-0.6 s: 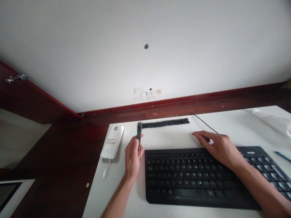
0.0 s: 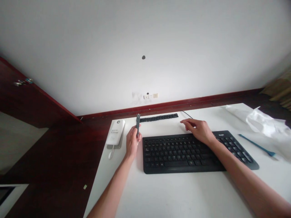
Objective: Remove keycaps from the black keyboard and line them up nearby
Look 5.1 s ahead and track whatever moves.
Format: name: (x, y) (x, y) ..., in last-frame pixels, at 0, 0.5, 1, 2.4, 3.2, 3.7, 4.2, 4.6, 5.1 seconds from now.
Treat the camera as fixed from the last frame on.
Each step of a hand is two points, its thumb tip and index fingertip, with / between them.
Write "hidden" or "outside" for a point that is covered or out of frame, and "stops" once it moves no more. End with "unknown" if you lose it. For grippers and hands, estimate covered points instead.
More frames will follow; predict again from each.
black pen-shaped prying tool: (138, 124) (140, 124) (137, 124) (143, 124) (140, 125) (151, 126) (170, 137) (172, 134) (166, 141)
left hand: (136, 128)/(141, 126) (138, 127)/(143, 127) (136, 127)/(141, 125) (140, 127)/(147, 127) (138, 129)/(144, 128) (148, 133)/(152, 134) (153, 139)/(156, 138) (146, 152)/(148, 150) (147, 154)/(148, 151)
right hand: (184, 122)/(181, 123) (195, 113)/(190, 117) (193, 114)/(189, 119) (180, 124)/(181, 128) (179, 122)/(185, 128) (175, 126)/(177, 128) (169, 140)/(167, 136) (169, 136)/(166, 134) (161, 146)/(159, 141)

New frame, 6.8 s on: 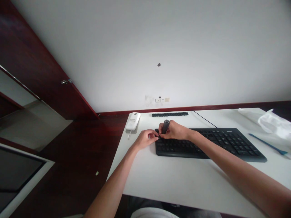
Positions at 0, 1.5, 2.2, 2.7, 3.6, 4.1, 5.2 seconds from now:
black pen-shaped prying tool: (165, 127) (163, 124) (159, 131) (163, 125) (158, 133) (162, 124) (160, 127)

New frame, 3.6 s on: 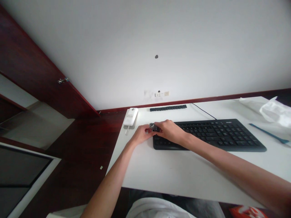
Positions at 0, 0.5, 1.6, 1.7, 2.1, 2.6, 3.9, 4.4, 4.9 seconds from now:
black pen-shaped prying tool: (155, 128) (158, 118) (156, 122) (155, 126) (148, 144) (161, 118) (164, 123) (159, 123) (159, 135)
left hand: (156, 133)/(154, 132) (156, 133)/(156, 131) (156, 133)/(155, 131) (156, 133)/(154, 132) (153, 133)/(156, 132) (156, 134)/(157, 131) (159, 150)/(157, 132) (158, 154)/(157, 133) (156, 136)/(156, 133)
right hand: (157, 132)/(157, 131) (156, 128)/(159, 127) (157, 129)/(158, 129) (157, 130)/(157, 131) (159, 135)/(151, 132) (158, 129)/(159, 126) (159, 131)/(159, 130) (157, 130)/(157, 130) (163, 137)/(157, 135)

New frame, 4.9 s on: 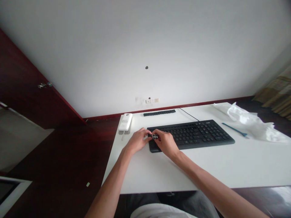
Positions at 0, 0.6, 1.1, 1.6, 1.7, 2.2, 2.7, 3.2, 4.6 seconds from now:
black pen-shaped prying tool: (155, 137) (166, 131) (166, 123) (177, 119) (177, 118) (176, 118) (176, 118) (176, 118) (175, 120)
black keycap: hidden (150, 135) (150, 134) hidden hidden hidden hidden hidden (146, 119)
left hand: (152, 138)/(152, 136) (151, 137)/(152, 136) (151, 137)/(154, 134) (154, 136)/(155, 135) (154, 137)/(155, 135) (154, 136)/(155, 134) (155, 136)/(156, 135) (154, 136)/(155, 135) (146, 121)/(148, 120)
right hand: (158, 139)/(153, 137) (157, 135)/(158, 134) (159, 130)/(160, 129) (166, 124)/(168, 122) stops

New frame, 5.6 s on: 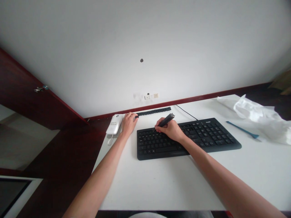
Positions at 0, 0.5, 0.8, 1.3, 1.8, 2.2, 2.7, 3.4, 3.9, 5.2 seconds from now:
black pen-shaped prying tool: (165, 121) (165, 121) (166, 120) (161, 126) (162, 125) (155, 124) (147, 122) (143, 129) (152, 126) (155, 120)
left hand: (137, 119)/(138, 116) (137, 118)/(138, 115) (137, 122)/(141, 119) (152, 161)/(144, 135) (151, 160)/(147, 136) (151, 160)/(146, 136) (151, 160)/(146, 138) (151, 160)/(147, 138) (151, 160)/(147, 136) (155, 149)/(149, 136)
right hand: (156, 128)/(157, 126) (156, 128)/(157, 126) (156, 128)/(157, 126) (152, 132)/(152, 130) (151, 130)/(151, 129) (147, 133)/(147, 130) (146, 134)/(143, 134) (142, 136)/(143, 138) (145, 133)/(145, 134) (148, 129)/(148, 130)

